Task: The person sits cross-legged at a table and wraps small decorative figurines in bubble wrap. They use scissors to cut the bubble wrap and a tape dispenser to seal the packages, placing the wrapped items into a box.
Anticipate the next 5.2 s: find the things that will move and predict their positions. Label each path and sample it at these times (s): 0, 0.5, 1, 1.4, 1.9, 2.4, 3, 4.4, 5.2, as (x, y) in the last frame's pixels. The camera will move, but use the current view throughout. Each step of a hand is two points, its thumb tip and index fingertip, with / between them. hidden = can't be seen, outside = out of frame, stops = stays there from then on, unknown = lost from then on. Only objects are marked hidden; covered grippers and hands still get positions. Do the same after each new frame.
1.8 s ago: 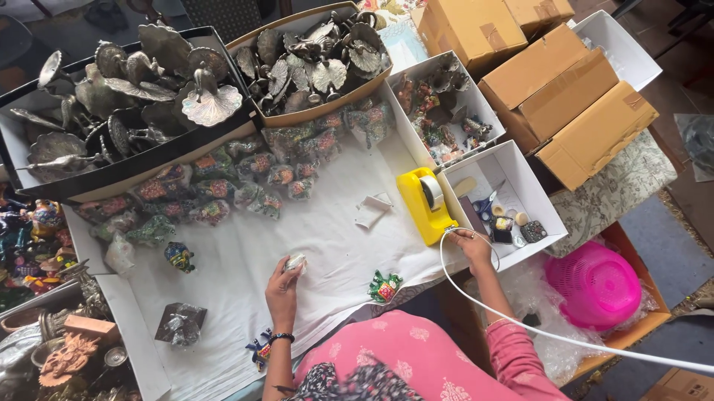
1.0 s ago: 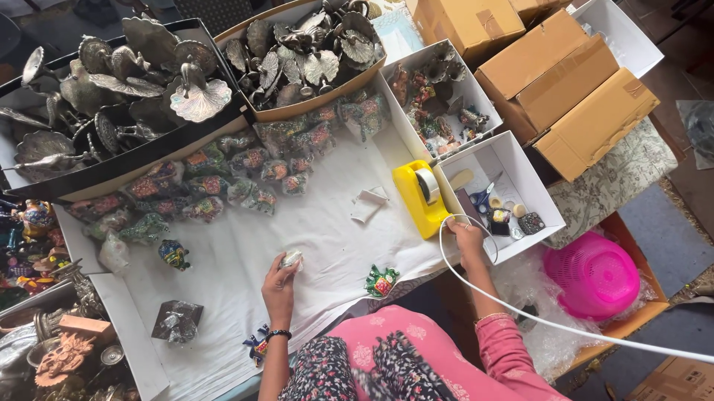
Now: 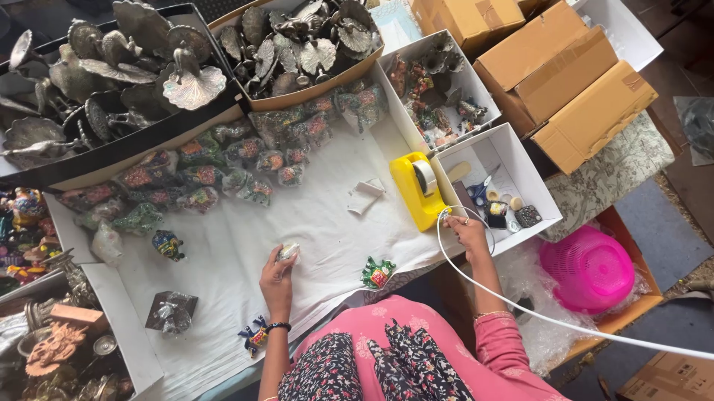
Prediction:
right hand: (447, 218)/(444, 220) (445, 220)/(448, 219) (444, 216)/(447, 215) (450, 214)/(445, 217) (450, 217)/(443, 222) (449, 218)/(444, 220) (447, 221)/(443, 222) (447, 230)/(451, 228) (331, 252)/(332, 257)

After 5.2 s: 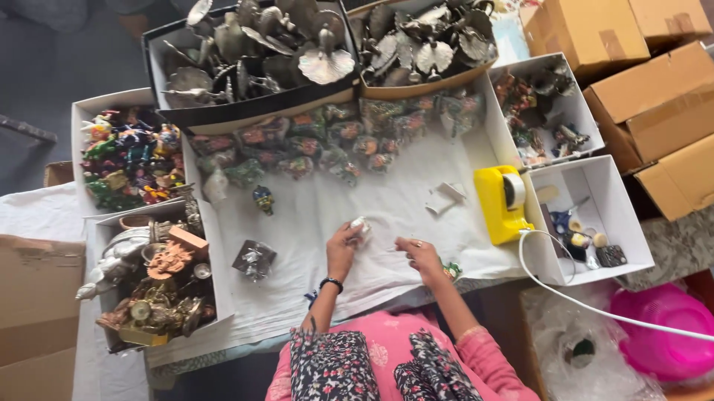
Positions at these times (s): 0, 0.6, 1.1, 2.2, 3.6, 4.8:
small pale bubble-wrapped figurine: (359, 227) (360, 226) (361, 225) (341, 224) (383, 188) (444, 120)
small white cloth: (444, 198) (444, 198) (444, 198) (445, 195) (440, 214) (446, 209)
left hand: (353, 241)/(359, 223) (358, 238)/(359, 219) (358, 239)/(361, 217) (350, 232)/(338, 218) (366, 179)/(381, 185) (440, 137)/(443, 117)
right hand: (401, 241)/(399, 247) (366, 228)/(374, 240) (367, 236)/(383, 250) (420, 206)/(428, 183) (436, 225)/(429, 208) (434, 226)/(428, 209)

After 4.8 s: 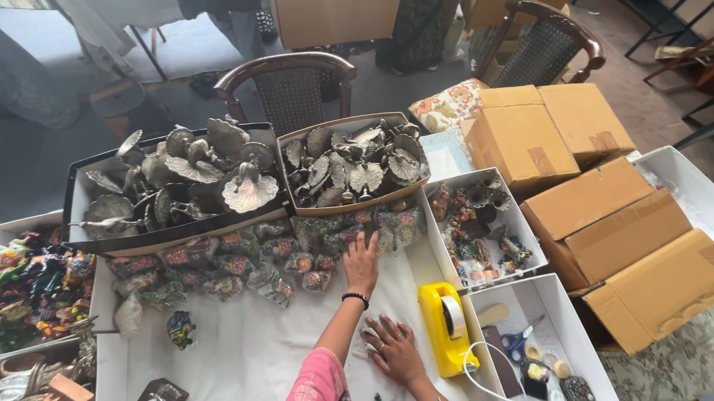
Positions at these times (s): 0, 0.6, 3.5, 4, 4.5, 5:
small white cloth: (379, 336) hidden hidden (385, 347) (408, 319) (426, 320)
left hand: (374, 255)/(375, 235) (462, 283)/(476, 272) (467, 275)/(474, 276) (284, 377)/(296, 366) (281, 393)/(295, 382) outside/(342, 398)
right hand: (370, 354)/(363, 334) (372, 354)/(371, 323) (387, 366)/(387, 349) (386, 360)/(380, 341) (415, 357)/(415, 334) outside

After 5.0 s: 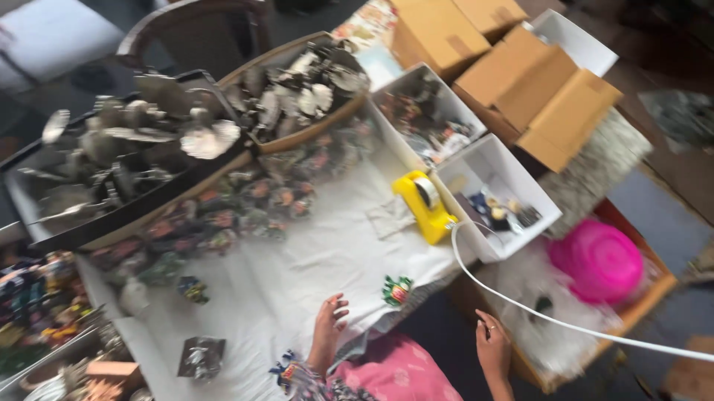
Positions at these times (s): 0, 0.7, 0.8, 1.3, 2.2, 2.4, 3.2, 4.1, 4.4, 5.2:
pink plastic basket: (597, 262) (597, 262) (597, 262) (597, 262) (599, 253) (601, 255) (600, 332) (594, 331) stops
left hand: (335, 303)/(343, 296) (417, 303)/(424, 317) (433, 308)/(438, 321) (489, 319)/(490, 324) (533, 342)/(531, 337) (504, 308)/(504, 305) (432, 270)/(440, 278) (454, 295)/(454, 297) (452, 292)/(453, 294) (447, 283)/(449, 287)
right hand: (482, 322)/(481, 310) (512, 296)/(525, 279) (503, 297)/(510, 280) (540, 292)/(542, 286) (548, 256)/(538, 242) (543, 255)/(535, 239) (544, 299)/(555, 314) (545, 272)/(553, 256) (546, 273)/(537, 262) (597, 252)/(598, 249)

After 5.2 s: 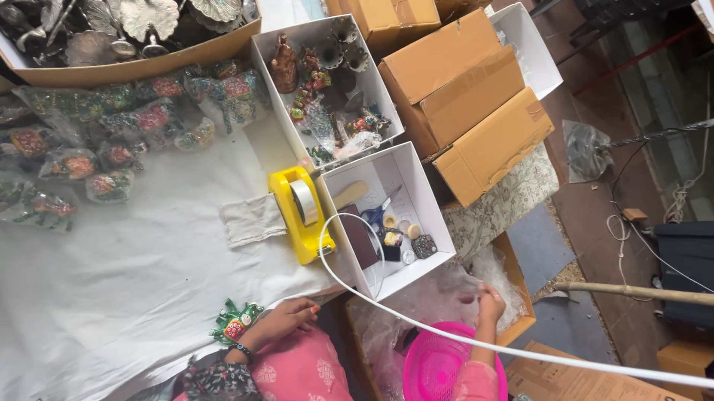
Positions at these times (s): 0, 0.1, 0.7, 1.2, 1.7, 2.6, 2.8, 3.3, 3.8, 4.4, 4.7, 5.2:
pink plastic basket: (450, 365) (450, 365) (450, 365) (450, 365) (474, 364) (458, 299) stops
clear bubble wrap sheet: (469, 287) (473, 287) (504, 299) (388, 306) (333, 313) (150, 302) (124, 299) (137, 195) (128, 208) (53, 269) (54, 294) (87, 297)
left hand: (313, 308)/(317, 310) (311, 307)/(316, 308) (324, 314)/(326, 315) (373, 321)/(377, 295) (328, 313)/(343, 306) (203, 313)/(204, 272) (157, 276)/(189, 267) (111, 268)/(150, 248) (98, 255)/(42, 248) (117, 314)/(126, 311) (85, 334)/(88, 326) (10, 251)/(15, 252)
right hand: (480, 284)/(482, 280) (490, 286)/(491, 281) (550, 291)/(546, 289) (419, 277)/(424, 261) (429, 359)/(438, 353) (209, 297)/(204, 265) (193, 299)/(175, 285) (256, 167)/(245, 154) (220, 210)/(215, 188) (158, 248)/(131, 223) (144, 235)/(143, 228) (172, 228)/(172, 222)

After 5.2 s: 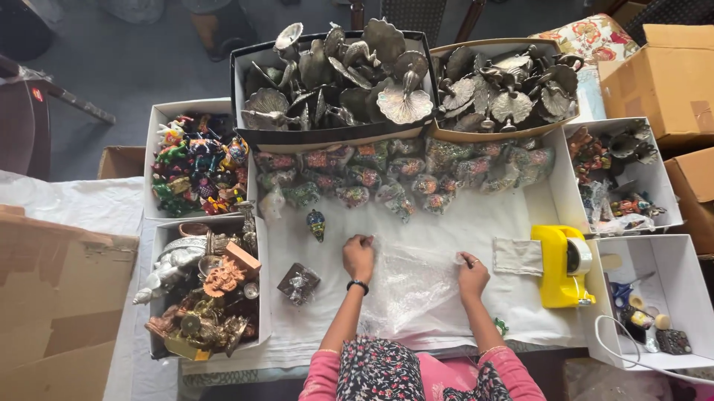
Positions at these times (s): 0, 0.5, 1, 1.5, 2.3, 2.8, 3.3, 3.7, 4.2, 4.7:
clear bubble wrap sheet: (411, 286) (415, 284) (426, 272) (405, 252) (405, 252) (413, 259) (417, 268) (421, 270) (431, 259) (432, 285)
blue-handled scissors: (624, 290) (624, 290) (624, 290) (624, 290) (612, 279) (539, 294) (497, 329) (503, 345) (509, 355) (508, 359)
green painted elephant figurine: (500, 326) (500, 326) (500, 326) (500, 326) (500, 326) (500, 326) (478, 327) (484, 332) (488, 336) (489, 336)
left hand: (369, 238)/(367, 239) (412, 278)/(398, 275) (403, 286)/(415, 279) (410, 275)/(420, 253) (429, 297)/(448, 278) (431, 288)/(436, 279) (448, 300)/(446, 285) (456, 306)/(460, 291) (466, 327)/(475, 293) (476, 321)/(473, 302)
right hand: (458, 257)/(457, 252) (449, 242)/(450, 239) (471, 264)/(482, 252) (640, 326)/(641, 317) (604, 277)/(608, 288) (536, 294)/(538, 278) (489, 334)/(493, 315) (499, 345)/(495, 322) (499, 349)/(508, 346) (501, 347)/(508, 348)

